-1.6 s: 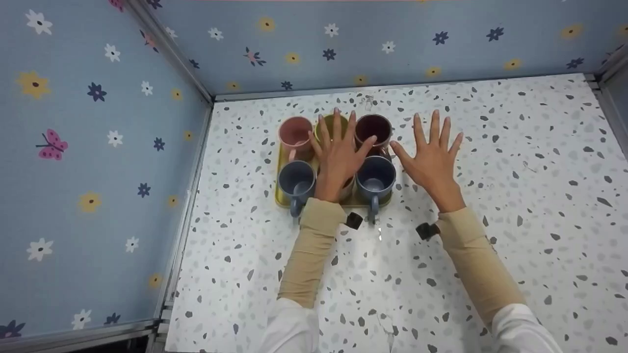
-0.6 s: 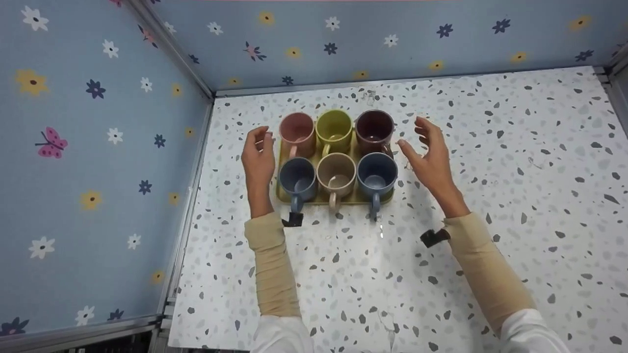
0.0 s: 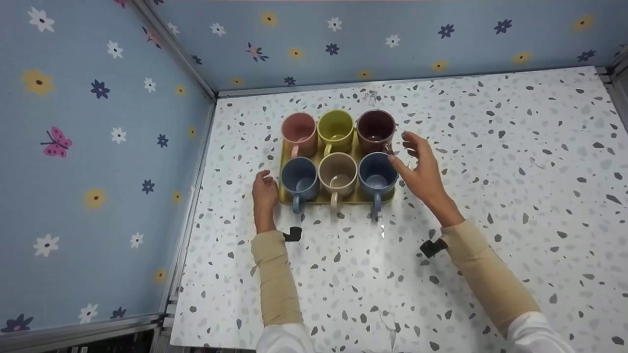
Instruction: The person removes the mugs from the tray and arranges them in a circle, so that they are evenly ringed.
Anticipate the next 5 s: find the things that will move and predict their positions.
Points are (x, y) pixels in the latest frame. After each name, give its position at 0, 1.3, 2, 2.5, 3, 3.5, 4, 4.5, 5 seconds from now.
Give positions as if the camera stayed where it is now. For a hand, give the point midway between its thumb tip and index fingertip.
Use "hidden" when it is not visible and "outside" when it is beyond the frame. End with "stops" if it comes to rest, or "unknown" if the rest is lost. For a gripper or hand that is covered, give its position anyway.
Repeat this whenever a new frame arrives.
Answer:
blue mug: (378, 176) (378, 175) (382, 178) (390, 177) (404, 172) (421, 167) (445, 160) (466, 147) (479, 141)
right hand: (391, 141) (371, 167) (375, 172) (385, 171) (400, 164) (417, 158) (442, 150) (465, 137) (479, 129)

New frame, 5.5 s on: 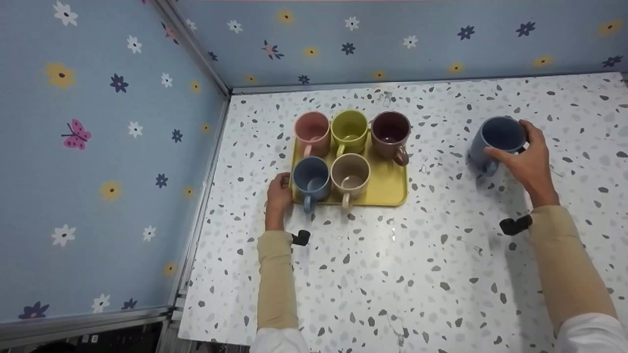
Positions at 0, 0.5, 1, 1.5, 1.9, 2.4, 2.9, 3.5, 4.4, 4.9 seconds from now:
right hand: (496, 130) (499, 127) (502, 124) (502, 124) (504, 121) (493, 109) (463, 106) (426, 116) (390, 128) (385, 126)

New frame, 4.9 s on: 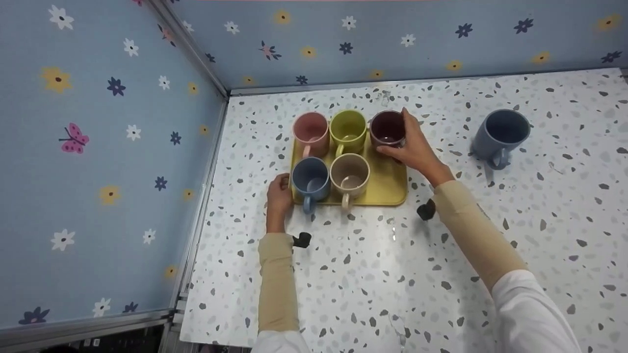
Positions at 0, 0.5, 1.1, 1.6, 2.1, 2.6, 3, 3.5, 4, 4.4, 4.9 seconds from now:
maroon mug: (389, 132) (390, 134) (397, 136) (412, 140) (425, 145) (443, 151) (461, 154) (475, 160) (485, 164) (498, 165) (506, 170)
right hand: (384, 125) (384, 128) (392, 129) (405, 134) (418, 138) (438, 143) (456, 148) (468, 154) (477, 157) (491, 159) (502, 164)

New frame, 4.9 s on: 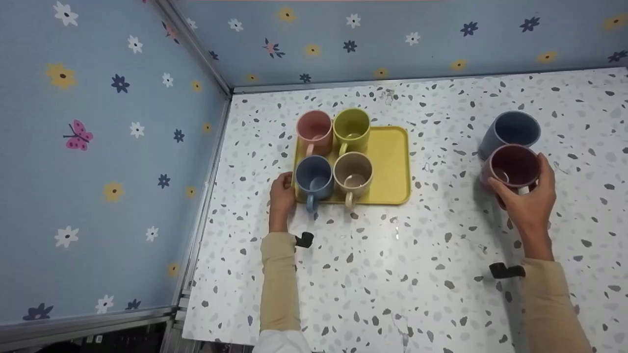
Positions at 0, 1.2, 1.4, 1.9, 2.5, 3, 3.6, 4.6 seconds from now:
right hand: (507, 163) (519, 165) (520, 164) (520, 164) (534, 154) (504, 148) (445, 151) (371, 159)

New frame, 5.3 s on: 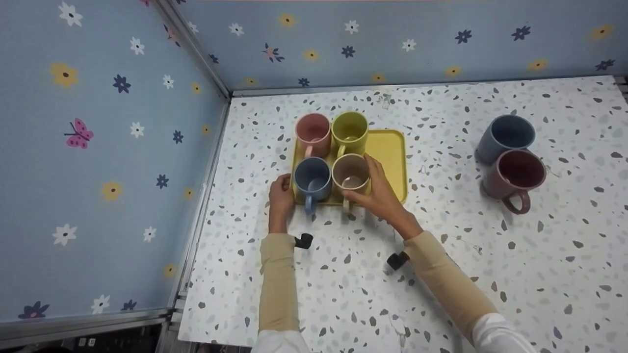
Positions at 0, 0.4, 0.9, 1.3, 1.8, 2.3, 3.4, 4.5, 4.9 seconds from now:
beige mug: (350, 176) (351, 176) (359, 175) (381, 174) (405, 176) (430, 181) (471, 193) (480, 198) (483, 197)
right hand: (347, 168) (344, 168) (353, 168) (375, 167) (399, 168) (425, 173) (466, 187) (476, 192) (478, 192)

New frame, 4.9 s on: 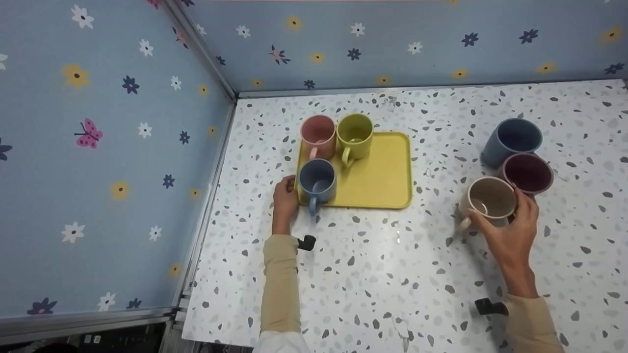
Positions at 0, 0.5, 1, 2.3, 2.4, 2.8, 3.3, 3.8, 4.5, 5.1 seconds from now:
right hand: (483, 195) (483, 197) (487, 199) (495, 197) (496, 191) (472, 159) (431, 137) (387, 127) (361, 127) (350, 125)

